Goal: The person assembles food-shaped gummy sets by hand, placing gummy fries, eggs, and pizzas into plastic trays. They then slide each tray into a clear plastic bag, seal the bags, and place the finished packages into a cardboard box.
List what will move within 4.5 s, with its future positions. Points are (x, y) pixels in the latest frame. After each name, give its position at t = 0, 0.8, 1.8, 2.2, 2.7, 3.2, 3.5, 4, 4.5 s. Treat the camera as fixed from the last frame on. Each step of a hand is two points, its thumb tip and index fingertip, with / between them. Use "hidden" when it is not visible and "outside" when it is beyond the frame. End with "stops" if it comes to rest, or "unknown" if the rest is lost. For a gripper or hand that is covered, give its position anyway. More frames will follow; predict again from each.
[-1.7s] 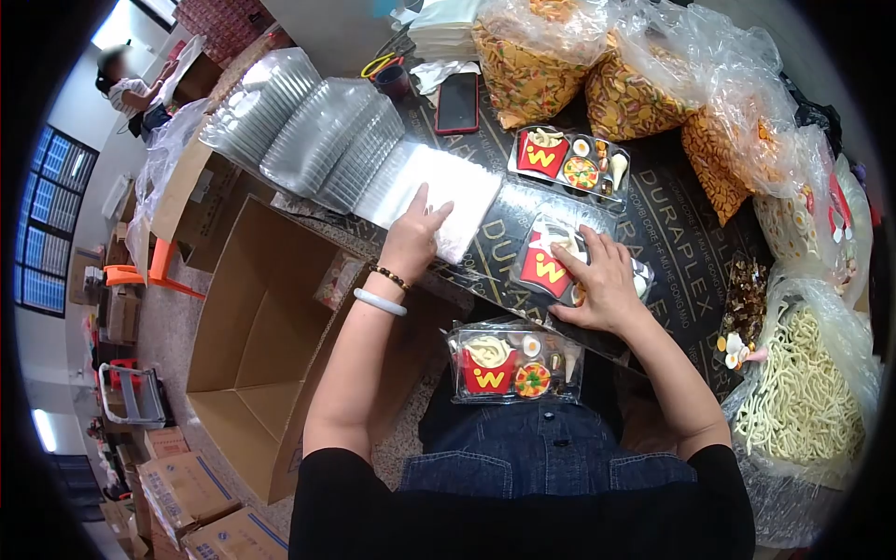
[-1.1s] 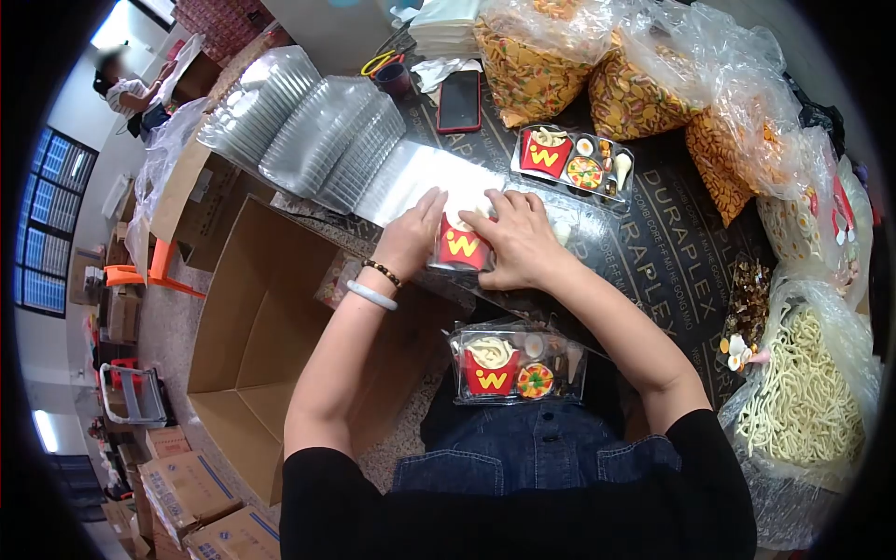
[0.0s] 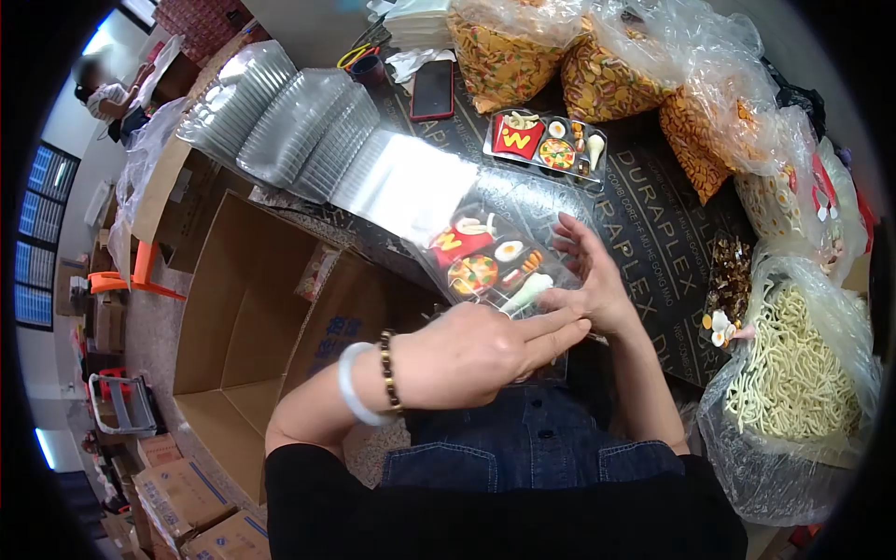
plastic tray of food-shaped gummies: (493, 263) (509, 320) (507, 331) (507, 335) (505, 356) stops
plastic tray of food-shaped gummies: (546, 146) (546, 146) (546, 146) (546, 146) (542, 144) (547, 240) stops
clear plastic bag: (487, 259) (509, 311) (507, 331) (507, 335) (505, 356) stops
left hand: (504, 355)/(578, 311) (481, 227)/(494, 227) (457, 284)/(467, 287) (480, 299)/(476, 290) (556, 404)/(559, 363) (299, 125)/(290, 136) stops
right hand: (535, 292)/(553, 237) (496, 229)/(489, 216) (564, 289)/(562, 287) (576, 289)/(573, 285) (540, 186)/(557, 114) (552, 294)/(573, 208) (560, 300)/(580, 220) (564, 306)/(581, 232) (561, 308)/(575, 237)

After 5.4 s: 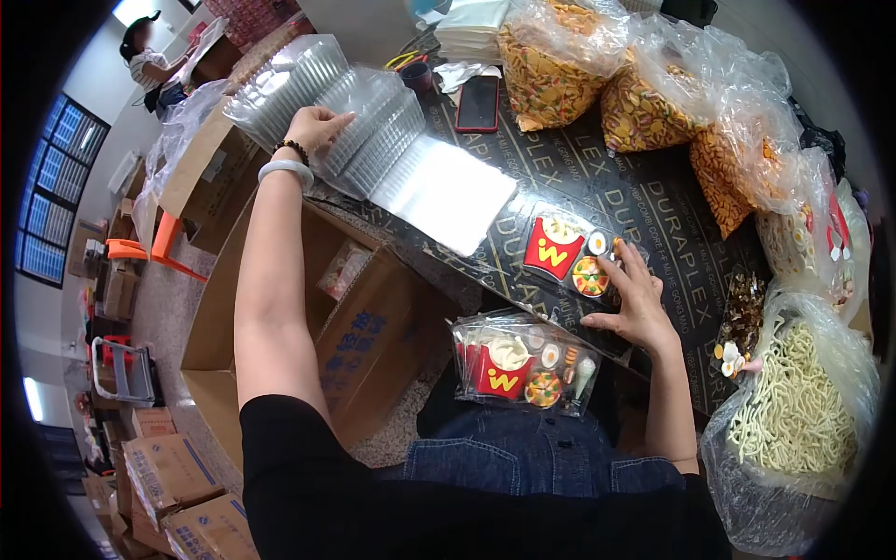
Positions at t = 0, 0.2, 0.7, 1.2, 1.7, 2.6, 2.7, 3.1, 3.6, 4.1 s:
plastic tray of food-shaped gummies: (578, 260) (578, 260) (582, 260) (594, 261) (581, 259) (579, 258) (576, 255) (559, 252) (511, 226) (516, 232)
clear plastic tray lid: hidden (359, 120) (360, 111) (579, 245) (580, 257) (578, 256) (575, 253) (558, 251) (510, 226) (515, 232)
clear plastic bag: hidden hidden hidden hidden hidden (450, 192) (450, 193) (449, 193) (449, 191) (476, 213)
left hand: (355, 115)/(339, 128) (354, 116)/(339, 128) (330, 125)/(339, 113) (581, 237)/(583, 224) (539, 228)/(527, 223) (458, 212)/(457, 209) (458, 216)/(461, 193) (444, 219)/(451, 193) (456, 251)/(490, 209) (504, 287)/(554, 245)

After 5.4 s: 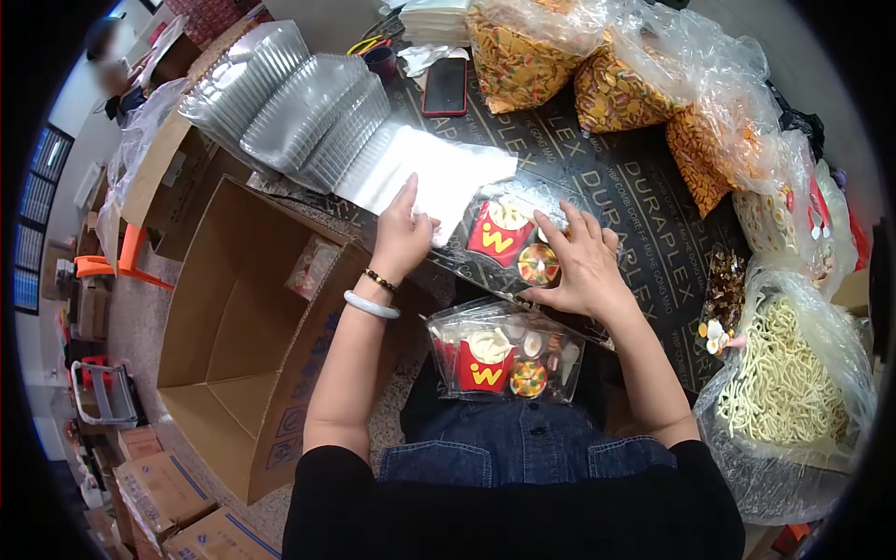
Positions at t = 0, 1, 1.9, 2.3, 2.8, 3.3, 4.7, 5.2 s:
plastic tray of food-shaped gummies: (529, 248) (533, 247) (640, 311) (629, 308) (594, 304) (576, 267) (535, 322) (541, 328)
clear plastic tray lid: (529, 248) (533, 247) (640, 311) (629, 308) (594, 304) (576, 267) (535, 322) (541, 328)
clear plastic bag: (437, 175) (448, 176) (467, 113) (449, 109) (528, 241) (549, 243) (535, 312) (540, 323)
left hand: (420, 213)/(411, 173) (467, 220)/(444, 188) (418, 129)/(410, 108) (469, 152)/(496, 112) (521, 272)/(562, 240) (526, 295)/(572, 248) (513, 224)/(523, 225) (512, 235)/(520, 235)
right hand: (530, 297)/(539, 215) (511, 283)/(509, 217) (622, 350)/(634, 282) (608, 350)/(616, 279) (573, 341)/(575, 274) (577, 296)/(625, 242) (541, 235)/(540, 214) (671, 188)/(664, 193)

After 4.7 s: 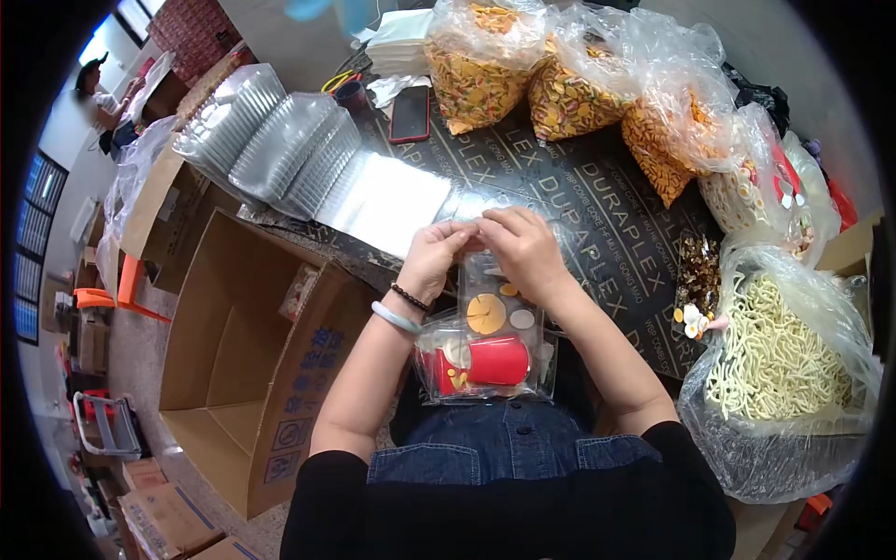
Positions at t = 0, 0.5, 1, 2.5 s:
plastic tray of food-shaped gummies: (497, 319) (506, 326) (501, 327) (503, 368)
clear plastic tray lid: (497, 319) (506, 326) (501, 327) (503, 368)
clear plastic bag: (497, 311) (506, 322) (501, 324) (503, 368)
left hand: (469, 232)/(479, 232) (471, 242)/(479, 242) (463, 264)/(472, 262) (470, 368)/(405, 322)
right hand: (493, 237)/(488, 219) (623, 180)/(616, 186) (547, 265)/(548, 263) (617, 426)/(626, 412)

